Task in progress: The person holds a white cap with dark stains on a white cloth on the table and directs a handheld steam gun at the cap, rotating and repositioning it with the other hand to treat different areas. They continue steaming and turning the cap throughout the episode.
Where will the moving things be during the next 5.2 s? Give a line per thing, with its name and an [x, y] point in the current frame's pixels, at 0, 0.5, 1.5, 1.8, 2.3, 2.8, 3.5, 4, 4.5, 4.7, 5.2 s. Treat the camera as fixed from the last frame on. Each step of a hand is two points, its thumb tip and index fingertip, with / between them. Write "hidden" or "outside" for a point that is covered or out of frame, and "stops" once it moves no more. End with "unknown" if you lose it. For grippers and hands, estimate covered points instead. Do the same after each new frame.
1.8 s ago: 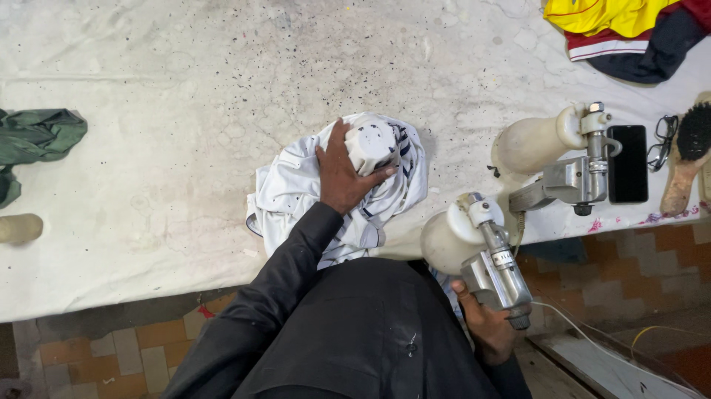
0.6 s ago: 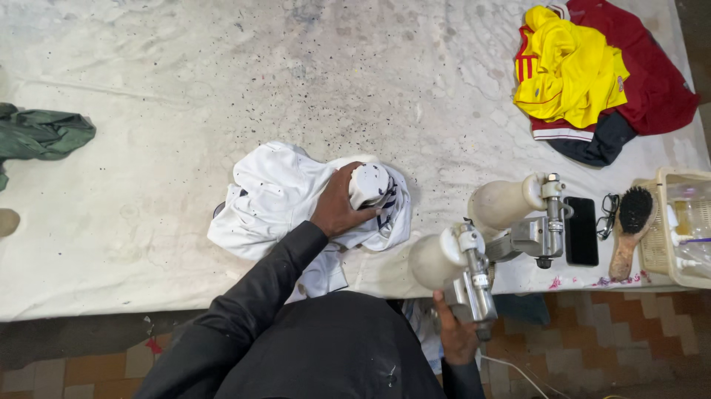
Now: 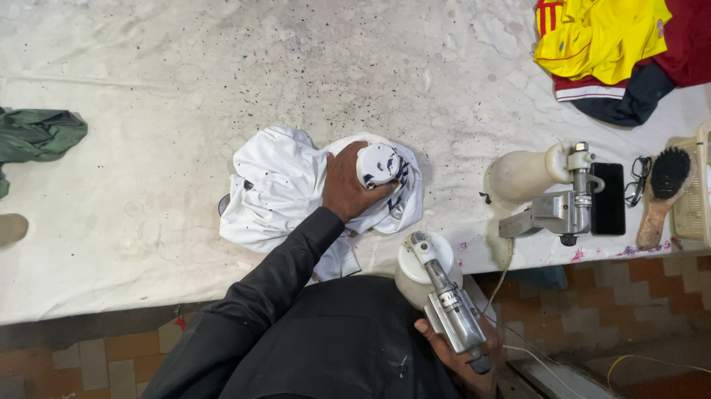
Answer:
metal spray gun with white bottle: [441, 297] [441, 295] [441, 289] [435, 290] [438, 290] [437, 290] [443, 287] [436, 281] [442, 278] [442, 277] [436, 276]
right hand: [416, 324]/[442, 308] [417, 321]/[443, 311] [420, 325]/[445, 316] [412, 321]/[437, 301] [416, 320]/[437, 312] [414, 321]/[439, 303] [420, 320]/[444, 309] [413, 314]/[442, 292] [418, 308]/[456, 278] [416, 306]/[452, 278] [412, 306]/[445, 276]

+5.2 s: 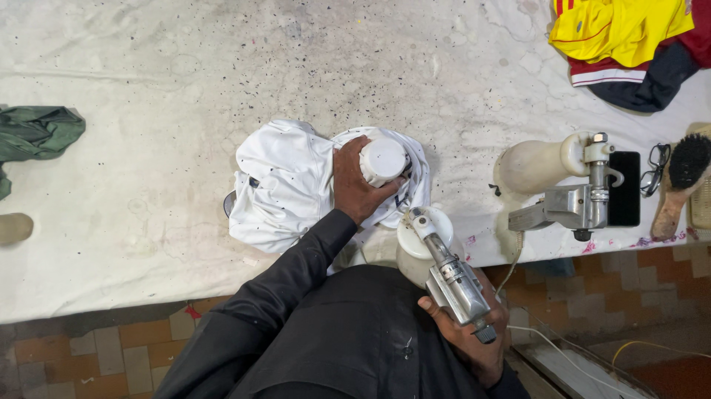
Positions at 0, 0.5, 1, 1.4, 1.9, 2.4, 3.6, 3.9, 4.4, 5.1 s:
metal spray gun with white bottle: [443, 269] [449, 265] [442, 276] stops
left hand: [399, 183]/[367, 142] [402, 183]/[366, 141] [401, 180]/[363, 140] [401, 180]/[358, 137] [397, 180]/[352, 138] [398, 179]/[354, 139] stops
right hand: [419, 300]/[453, 270] [427, 297]/[457, 274] [418, 307]/[455, 274] [422, 311]/[447, 289] [419, 315]/[453, 287] [416, 312]/[453, 281] stops

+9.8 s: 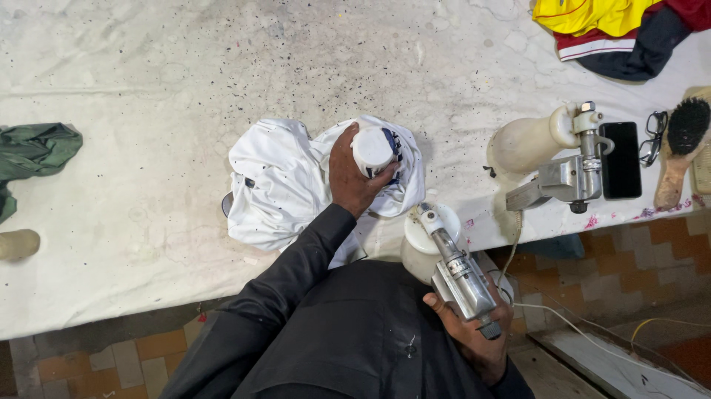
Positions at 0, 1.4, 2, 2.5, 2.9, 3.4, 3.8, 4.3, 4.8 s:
metal spray gun with white bottle: [449, 266] [445, 263] [441, 270] [442, 270] [452, 267] [451, 265] [486, 224] [489, 200] [489, 200]
left hand: [395, 167]/[356, 129] [393, 168]/[359, 138] [391, 166]/[351, 134] [395, 165]/[351, 133] [394, 168]/[349, 133] [393, 172]/[344, 130] [379, 190]/[336, 121] [344, 145]/[343, 139] [327, 146]/[324, 143]
right hand: [426, 298]/[456, 271] [422, 296]/[457, 264] [418, 301]/[453, 264] [421, 302]/[456, 265] [430, 302]/[457, 275] [431, 301]/[453, 279] [460, 239]/[478, 232] [423, 236]/[420, 239] [439, 158]/[444, 154]

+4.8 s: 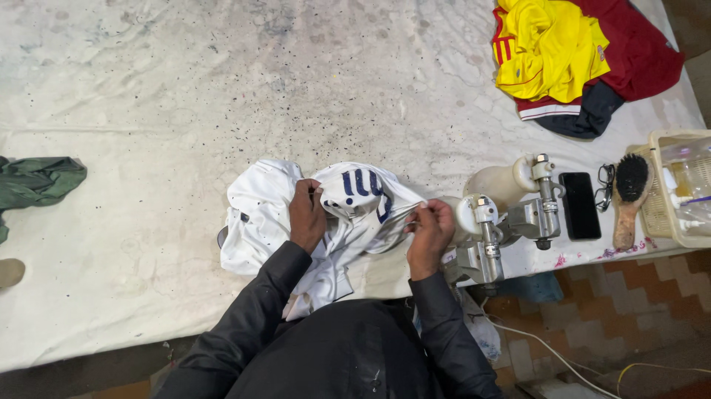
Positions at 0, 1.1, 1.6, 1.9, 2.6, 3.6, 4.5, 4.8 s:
metal spray gun with white bottle: [471, 238] [471, 238] [467, 236] [465, 261] [441, 315] [437, 311] stops
left hand: [319, 186]/[316, 183] [316, 193]/[311, 176] [379, 206]/[341, 167] [384, 212]/[346, 170] [379, 207]/[351, 172] stops
right hand: [423, 199]/[426, 196] [404, 188]/[414, 173] [439, 265]/[454, 268] [448, 290]/[447, 270] [421, 350]/[445, 332] [421, 349]/[432, 338] [413, 346]/[431, 332] [412, 344]/[432, 328]

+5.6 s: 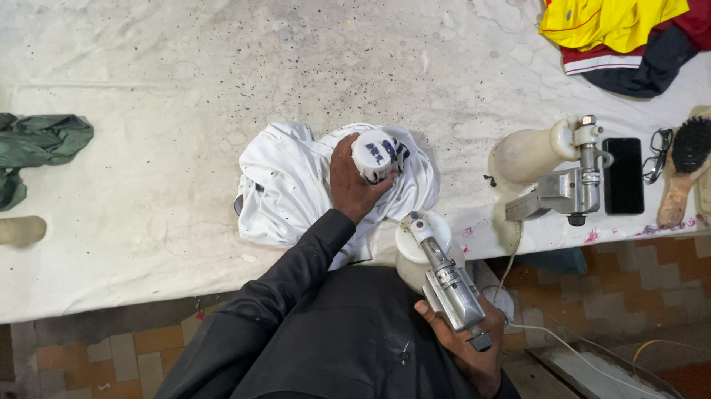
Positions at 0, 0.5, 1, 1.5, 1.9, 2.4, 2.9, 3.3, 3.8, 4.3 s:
left hand: [393, 176]/[359, 138] [393, 175]/[358, 139] [393, 174]/[359, 137] [394, 175]/[351, 137] [393, 177]/[353, 133] [394, 181]/[356, 137] [393, 179]/[348, 139] [389, 182]/[340, 141] [395, 175]/[361, 131] [394, 177]/[356, 133]
right hand: [419, 306]/[437, 297] [422, 305]/[436, 293] [428, 302]/[437, 292] [429, 309]/[444, 299] [419, 306]/[442, 293] [418, 303]/[442, 293] [415, 300]/[441, 296] [420, 306]/[445, 296] [424, 308]/[449, 287] [417, 302]/[443, 281]

